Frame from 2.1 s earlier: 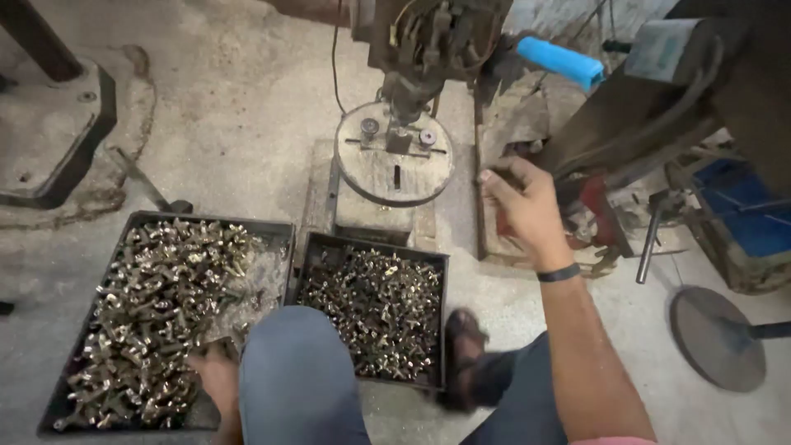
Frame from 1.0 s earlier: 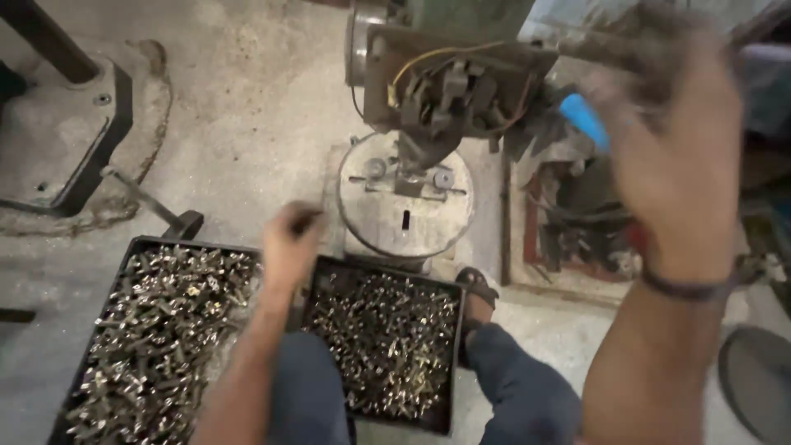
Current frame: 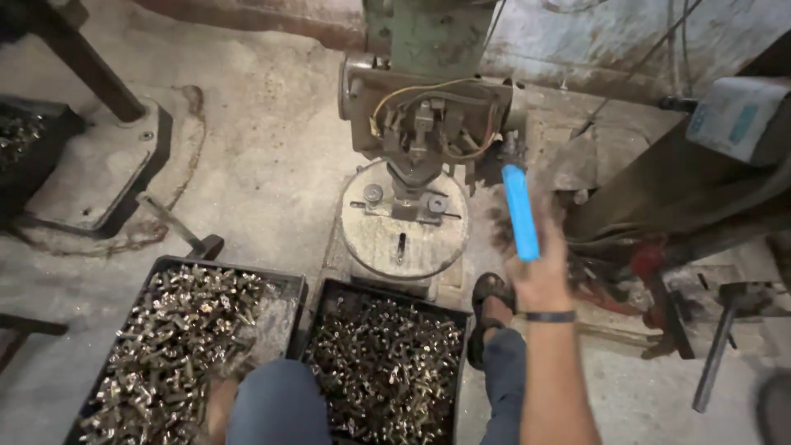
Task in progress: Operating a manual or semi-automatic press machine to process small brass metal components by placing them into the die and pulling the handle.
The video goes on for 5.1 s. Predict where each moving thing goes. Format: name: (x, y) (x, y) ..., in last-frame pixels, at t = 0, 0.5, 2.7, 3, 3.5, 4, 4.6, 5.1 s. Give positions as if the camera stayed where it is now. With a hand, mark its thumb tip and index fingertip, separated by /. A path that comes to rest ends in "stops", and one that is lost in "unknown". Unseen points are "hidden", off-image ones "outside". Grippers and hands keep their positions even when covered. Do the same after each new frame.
press lever with blue grip: (520, 213) (543, 192) (543, 192) (543, 192) (543, 192) (543, 192) (543, 192) (538, 180)
small brass component: (405, 203) (413, 205) (398, 245) stops
small brass component: hidden (234, 297) (408, 208) (401, 204) (413, 240) stops
small brass component: hidden hidden hidden hidden hidden (200, 353) (395, 204) (403, 197)
left hand: (247, 391)/(236, 387) (238, 308)/(228, 295) (225, 427)/(226, 415) (227, 387)/(221, 379) (212, 404)/(209, 395) (215, 350)/(197, 349) (393, 218)/(386, 208) (396, 205)/(377, 206)
right hand: (542, 202)/(509, 192) (429, 229)/(425, 206) (420, 228)/(423, 219) (412, 225)/(413, 208) (435, 244)/(433, 230) (481, 214)/(484, 208) (605, 176)/(607, 177) (521, 185)/(555, 142)

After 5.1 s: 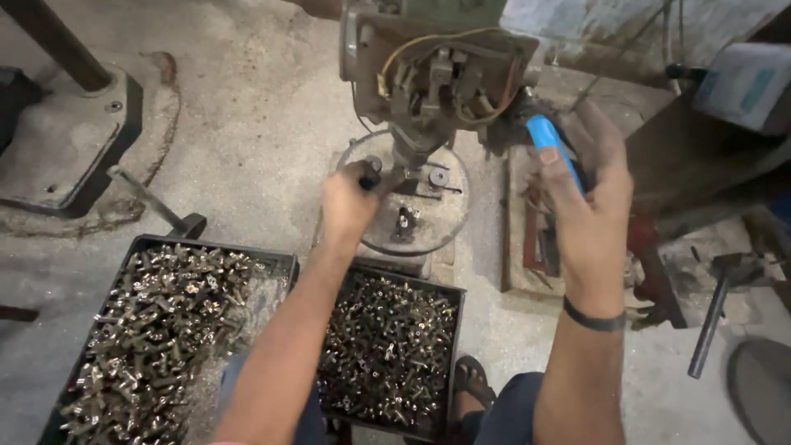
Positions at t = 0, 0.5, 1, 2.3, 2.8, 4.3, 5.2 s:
press lever with blue grip: (554, 153) (519, 164) (530, 187) (559, 165) (559, 165) (559, 165) (539, 161)
small brass component: hidden hidden hidden (382, 207) (409, 183) (405, 188) hidden
small brass component: hidden hidden hidden hidden hidden (218, 311) (409, 175)
left hand: (396, 182)/(376, 183) (249, 270)/(231, 252) (169, 348)/(171, 348) (389, 212)/(384, 198) (406, 188)/(393, 179) (229, 315)/(217, 309) (355, 193)/(342, 189)
right hand: (543, 156)/(578, 110) (488, 171)/(515, 150) (496, 182)/(479, 176) (493, 187)/(492, 179) (547, 171)/(548, 165) (414, 211)/(421, 200) (537, 177)/(557, 143)

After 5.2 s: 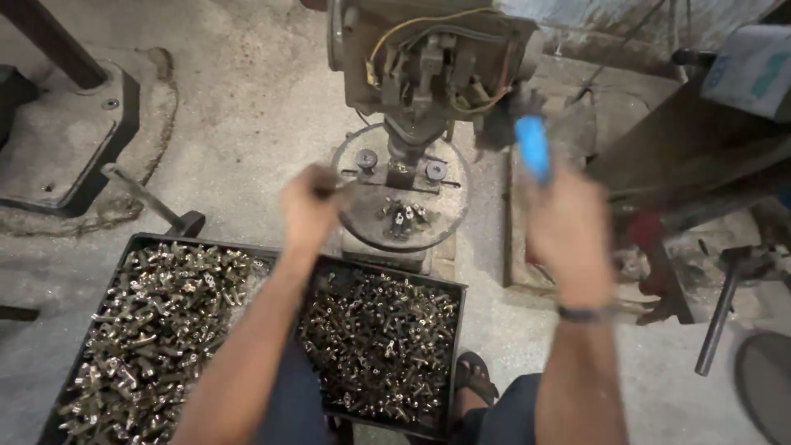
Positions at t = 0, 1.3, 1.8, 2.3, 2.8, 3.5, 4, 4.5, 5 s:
press lever with blue grip: (533, 151) (561, 152) (561, 152) (557, 141) (509, 149) (577, 138) (577, 138) (577, 138) (511, 153)
small brass component: (402, 168) (402, 173) (400, 212) (400, 212) (400, 212) (400, 212) hidden hidden hidden
small brass component: hidden (168, 310) (341, 199) (397, 165) (398, 165) (398, 165) (398, 165) hidden hidden
small brass component: hidden hidden hidden hidden hidden hidden (268, 241) (400, 163) (397, 169)
left hand: (347, 187)/(334, 183) (153, 305)/(150, 291) (330, 211)/(331, 191) (393, 171)/(376, 174) (232, 259)/(201, 238) (156, 359)/(150, 361) (266, 249)/(266, 232) (397, 173)/(377, 170) (175, 339)/(140, 330)
right hand: (530, 167)/(550, 131) (405, 189)/(414, 182) (501, 167)/(502, 163) (554, 131)/(605, 82) (484, 156)/(510, 133) (414, 187)/(416, 170) (423, 200)/(424, 189) (601, 129)/(635, 96) (477, 163)/(497, 143)

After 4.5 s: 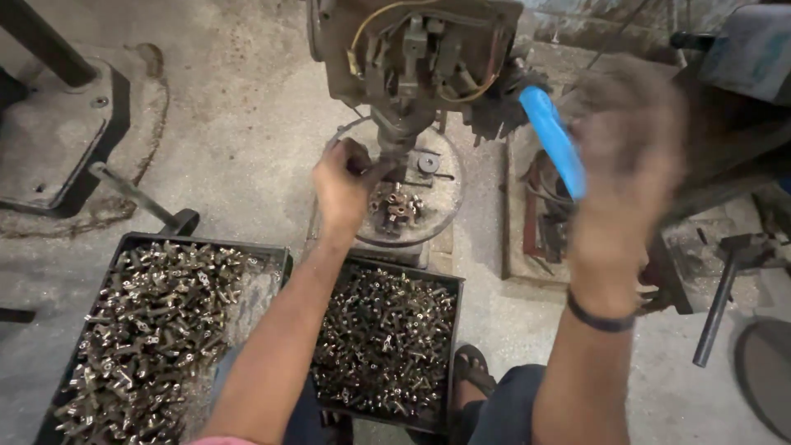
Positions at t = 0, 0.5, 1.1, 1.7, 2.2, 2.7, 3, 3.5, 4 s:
press lever with blue grip: (554, 141) (496, 150) (556, 142) (556, 142) (556, 142) (556, 142) (556, 142) (556, 142) (517, 149)
small brass component: hidden hidden hidden (367, 181) (376, 190) (394, 190) (386, 185) (389, 163) (401, 200)
left hand: (387, 170)/(367, 168) (171, 341)/(135, 333) (146, 358)/(127, 355) (355, 204)/(351, 189) (377, 190)/(373, 178) (387, 196)/(387, 181) (385, 188)/(384, 170) (382, 184)/(375, 170) (274, 230)/(254, 218)
right hand: (589, 123)/(623, 88) (468, 159)/(488, 139) (399, 185)/(403, 170) (499, 164)/(499, 157) (507, 160)/(495, 145) (430, 193)/(421, 177) (441, 180)/(433, 168) (514, 148)/(515, 136) (488, 157)/(513, 133)

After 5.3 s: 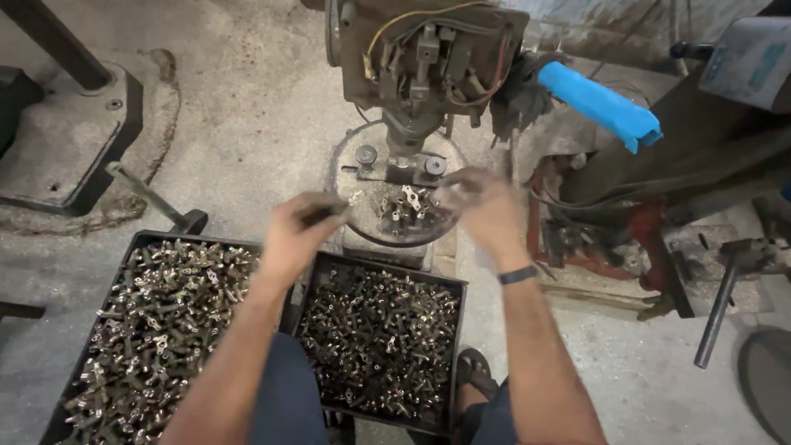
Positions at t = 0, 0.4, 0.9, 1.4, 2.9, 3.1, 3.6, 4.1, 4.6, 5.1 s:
press lever with blue grip: (599, 105) (598, 101) (512, 147) (591, 123) (521, 146) (519, 146) (586, 136) stops
small brass component: (352, 199) (404, 164) (414, 193) (414, 193) (414, 193) (414, 193) (414, 193) hidden hidden hidden
small heap of brass components: (409, 209) (409, 209) (409, 209) (409, 209) (409, 209) (409, 209) (409, 209) (414, 211) (406, 268) hidden
small brass component: hidden hidden hidden hidden hidden hidden hidden hidden (199, 294) (407, 165)
left hand: (341, 219)/(341, 205) (395, 169)/(372, 166) (177, 338)/(147, 330) (157, 375)/(155, 378) (230, 272)/(214, 259) (171, 360)/(135, 341) (149, 360)/(137, 363) (161, 384)/(145, 378) (201, 302)/(194, 292) (396, 180)/(386, 168)
right hand: (451, 190)/(453, 178) (630, 132)/(642, 90) (490, 151)/(523, 129) (453, 176)/(450, 161) (487, 158)/(518, 129) (488, 156)/(506, 134) (422, 181)/(426, 167) (413, 213)/(425, 186) (383, 259)/(387, 234) (643, 124)/(643, 115)

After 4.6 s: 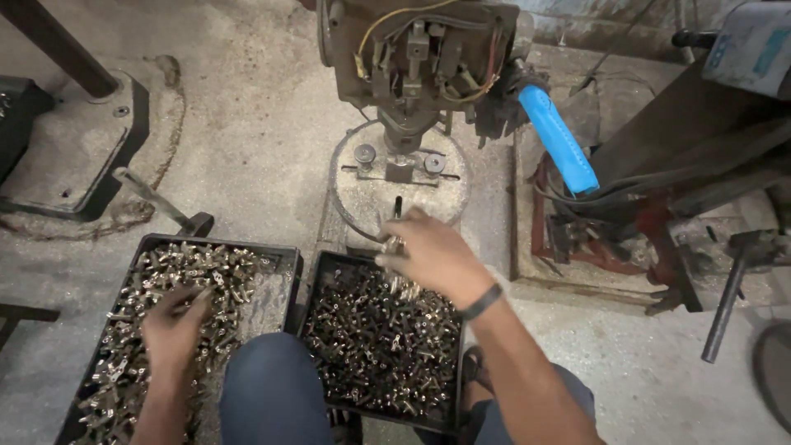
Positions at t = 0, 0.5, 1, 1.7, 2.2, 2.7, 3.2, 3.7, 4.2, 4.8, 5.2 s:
press lever with blue grip: (557, 140) (557, 140) (533, 127) (509, 143) (599, 97) (599, 97) (599, 97) (599, 97) (599, 97) (513, 143) (522, 168)
small brass component: (203, 294) (404, 163) (402, 160) (404, 161) (400, 162) (418, 202) stops
small brass component: hidden hidden hidden hidden hidden hidden (217, 332) (391, 191) (403, 155) (400, 165) (400, 165)
left hand: (204, 302)/(198, 292) (394, 179)/(383, 167) (395, 166)/(383, 167) (209, 367)/(195, 355) (199, 378)/(196, 377) (204, 391)/(199, 390) (216, 324)/(208, 323) (386, 201)/(385, 190) (397, 164)/(379, 165) (226, 357)/(220, 358) (225, 398)/(215, 387)
right hand: (381, 258)/(385, 233) (638, 117)/(639, 109) (536, 124)/(565, 80) (480, 162)/(489, 138) (407, 187)/(412, 164) (444, 200)/(452, 189) (487, 175)/(493, 167) (531, 153)/(530, 148) (641, 123)/(681, 104) (486, 144)/(542, 105) (524, 149)/(496, 145)

